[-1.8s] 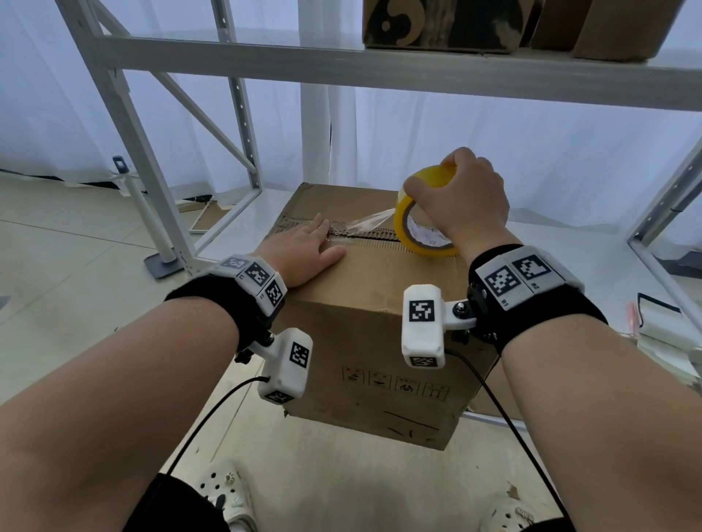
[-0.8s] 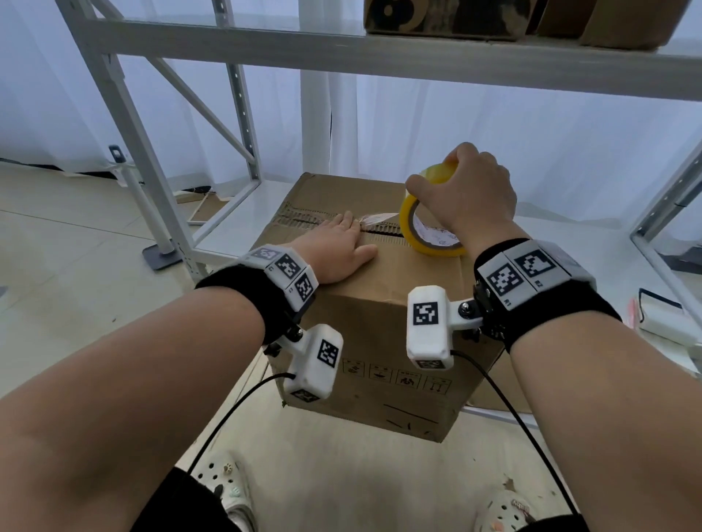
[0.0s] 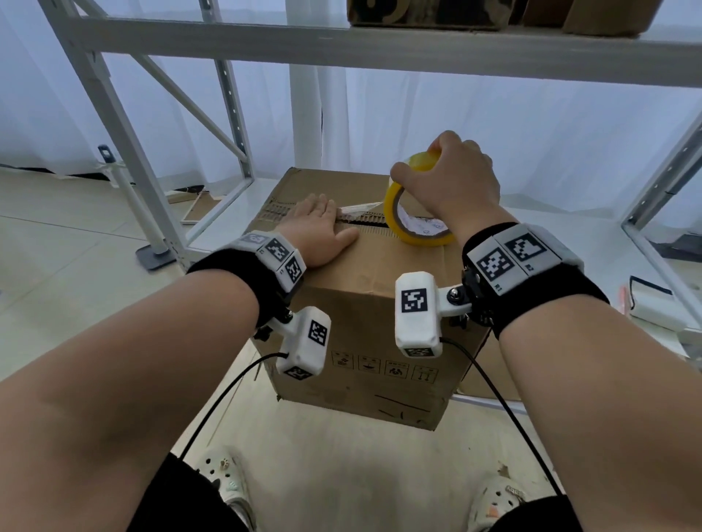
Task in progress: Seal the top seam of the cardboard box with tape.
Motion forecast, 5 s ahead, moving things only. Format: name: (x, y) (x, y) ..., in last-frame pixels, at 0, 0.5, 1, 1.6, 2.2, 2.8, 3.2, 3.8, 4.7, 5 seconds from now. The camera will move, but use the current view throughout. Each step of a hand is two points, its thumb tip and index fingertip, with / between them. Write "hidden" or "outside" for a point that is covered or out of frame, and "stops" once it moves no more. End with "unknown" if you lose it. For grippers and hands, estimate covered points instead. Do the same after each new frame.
yellow tape roll: (423, 200) (420, 169) (430, 200) (430, 199) (434, 194) (448, 197) (442, 201) (446, 200) (472, 192) (467, 197)
left hand: (355, 229)/(331, 201) (361, 233)/(335, 197) (388, 247)/(363, 211) (330, 223)/(311, 234) (366, 230)/(358, 205) (367, 232)/(361, 209) (391, 239)/(386, 216) (352, 222)/(342, 207) (382, 233)/(378, 207) (427, 243)/(408, 213)
right hand: (394, 163)/(428, 150) (406, 122)/(447, 140) (407, 164)/(438, 166) (408, 164)/(440, 164) (410, 159)/(439, 151) (418, 163)/(448, 171) (409, 169)/(438, 159) (418, 166)/(445, 160) (443, 157)/(480, 165) (429, 161)/(465, 158)

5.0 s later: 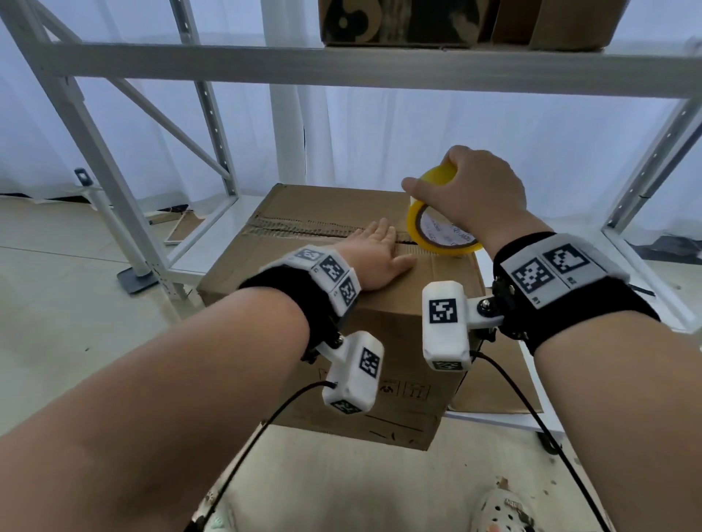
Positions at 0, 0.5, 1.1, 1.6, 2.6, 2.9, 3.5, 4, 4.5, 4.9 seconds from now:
yellow tape roll: (445, 211) (443, 211) (454, 206) (466, 200) (476, 206) (478, 207) (486, 202) (513, 212) stops
left hand: (408, 257)/(388, 227) (304, 238)/(302, 226) (398, 254)/(382, 225) (398, 254)/(383, 223) (410, 248)/(407, 228) (345, 247)/(335, 223) (423, 255)/(407, 224) (462, 258)/(424, 221) (435, 254)/(419, 226) (444, 259)/(417, 227)
right hand: (405, 176)/(441, 172) (411, 176)/(435, 168) (436, 160)/(463, 171) (428, 162)/(467, 156) (449, 163)/(483, 160) (454, 163)/(484, 162) (444, 163)/(483, 161) (468, 180)/(506, 174) stops

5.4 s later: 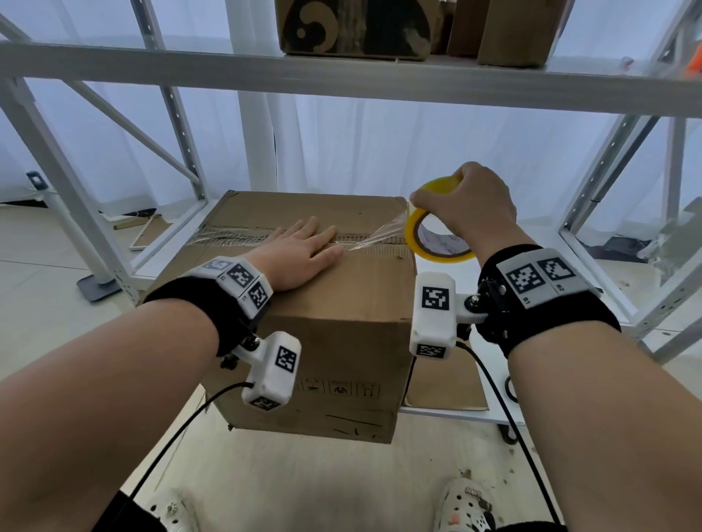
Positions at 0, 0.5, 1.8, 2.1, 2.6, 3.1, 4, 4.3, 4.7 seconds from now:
large brown cardboard box: (294, 312) (294, 312) (294, 312) (294, 312) (294, 312) (294, 312) (294, 312) (303, 317) (291, 296)
yellow tape roll: (442, 220) (445, 221) (455, 275) stops
left hand: (341, 249)/(336, 227) (393, 260)/(371, 230) (411, 256)/(406, 235) (407, 251)/(403, 234) (250, 246)/(250, 231) (284, 248)/(293, 237) (240, 253)/(215, 233) (216, 279)/(153, 279) (252, 230)/(223, 206)
right hand: (413, 192)/(449, 183) (416, 191)/(452, 181) (438, 245)/(460, 253) (422, 228)/(407, 221) (383, 242)/(386, 245) (344, 250)/(347, 242) (370, 252)/(385, 242) (386, 275)/(400, 268) (343, 279)/(362, 294)

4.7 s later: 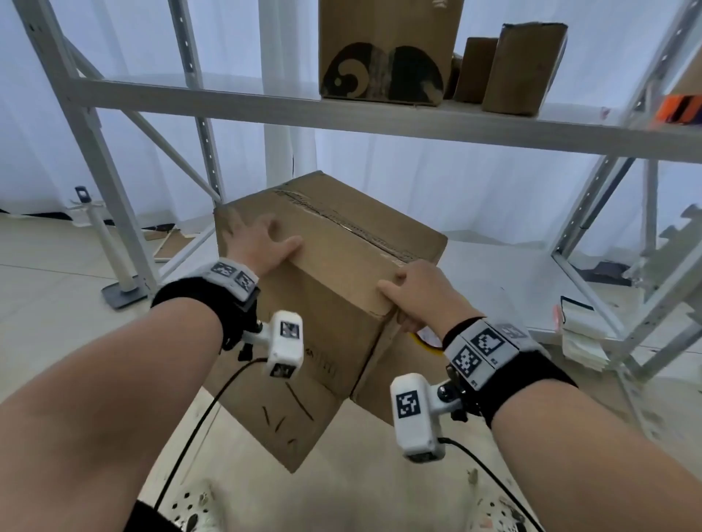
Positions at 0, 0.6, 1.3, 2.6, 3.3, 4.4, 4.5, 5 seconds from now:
large brown cardboard box: (329, 296) (332, 293) (343, 287) (358, 277) stops
yellow tape roll: (431, 338) (431, 338) (431, 338) (359, 332) (361, 337) (375, 337) stops
left hand: (302, 239)/(275, 219) (327, 243)/(303, 234) (307, 219)/(299, 220) (372, 271)/(380, 249) (368, 295)/(374, 247) (436, 278)/(435, 253) (465, 297)/(467, 277) (461, 338)/(455, 334)
right hand: (378, 281)/(392, 295) (385, 239)/(402, 227) (414, 255)/(399, 252) (359, 303)/(369, 315) (354, 320)/(363, 328) (495, 333)/(498, 349) (523, 349)/(526, 365) (526, 382)/(531, 369)

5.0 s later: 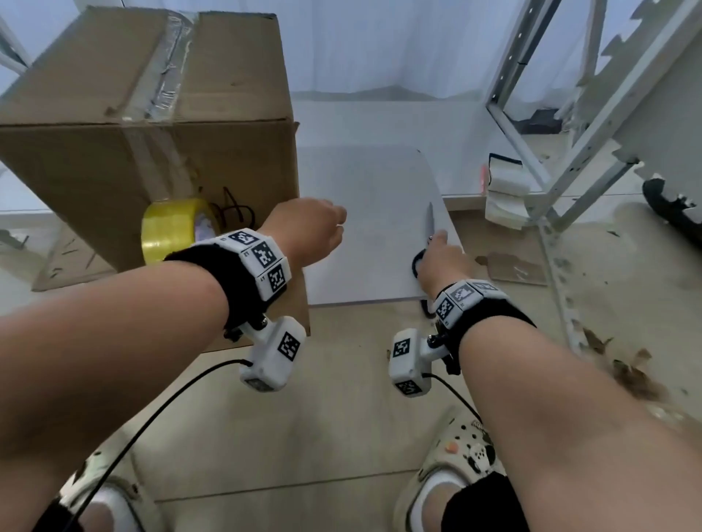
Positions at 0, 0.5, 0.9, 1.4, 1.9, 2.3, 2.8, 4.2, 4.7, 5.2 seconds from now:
yellow tape roll: (181, 234) (181, 234) (181, 234) (186, 249) (191, 253) (181, 256) (185, 258) (184, 262) (179, 294) (238, 295)
black-handled scissors: (429, 250) (396, 172) (198, 150) (202, 173) (195, 162) (232, 186) (270, 210) (224, 202) (234, 207) (358, 242)
left hand: (343, 221)/(341, 217) (310, 178)/(316, 171) (137, 191)/(108, 155) (164, 186)/(163, 194) (165, 190)/(175, 199) (170, 194)/(169, 209) (173, 194)/(168, 212) (169, 205)/(175, 214) (179, 246)/(180, 251) (264, 257)/(263, 244)
right hand: (430, 258)/(438, 242) (372, 210)/(386, 184) (192, 214)/(214, 177) (209, 222)/(219, 178) (204, 206)/(215, 163) (238, 229)/(251, 192) (268, 241)/(295, 220) (226, 229)/(243, 220) (232, 237)/(256, 224) (353, 268)/(382, 252)

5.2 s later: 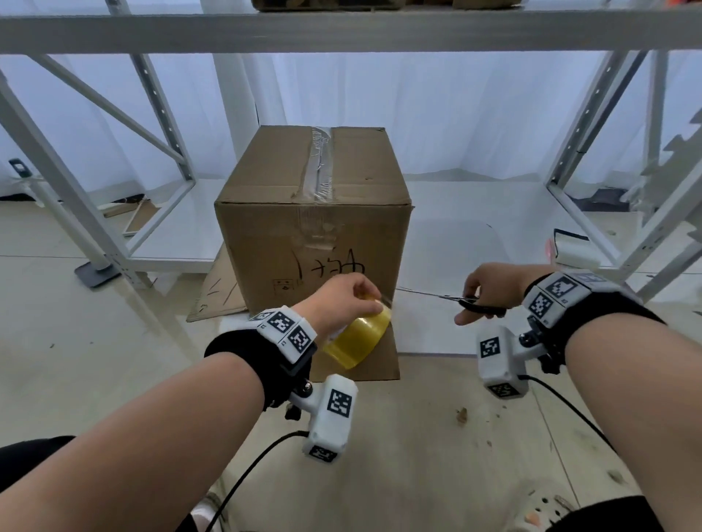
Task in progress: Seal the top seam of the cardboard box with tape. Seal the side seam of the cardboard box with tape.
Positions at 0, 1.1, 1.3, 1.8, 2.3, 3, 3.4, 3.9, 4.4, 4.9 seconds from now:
yellow tape roll: (356, 335) (481, 274) (474, 270) stops
black-handled scissors: (455, 299) (510, 318) (510, 318) hidden hidden hidden hidden hidden hidden hidden
left hand: (383, 306)/(380, 296) (463, 279)/(486, 281) (456, 265)/(478, 258) (320, 217)/(333, 193) (299, 242)/(296, 190) (297, 238)/(306, 188) (305, 200)/(319, 186) (323, 211)/(326, 195) (325, 238)/(322, 194) (313, 211)/(319, 187)
right hand: (451, 321)/(474, 310) (522, 295)/(516, 302) (507, 279)/(496, 283) (378, 236)/(375, 188) (345, 245)/(334, 191) (314, 247)/(317, 249) (321, 250)/(323, 251) (323, 245)/(322, 251) (338, 222)/(335, 190) (319, 233)/(327, 192)

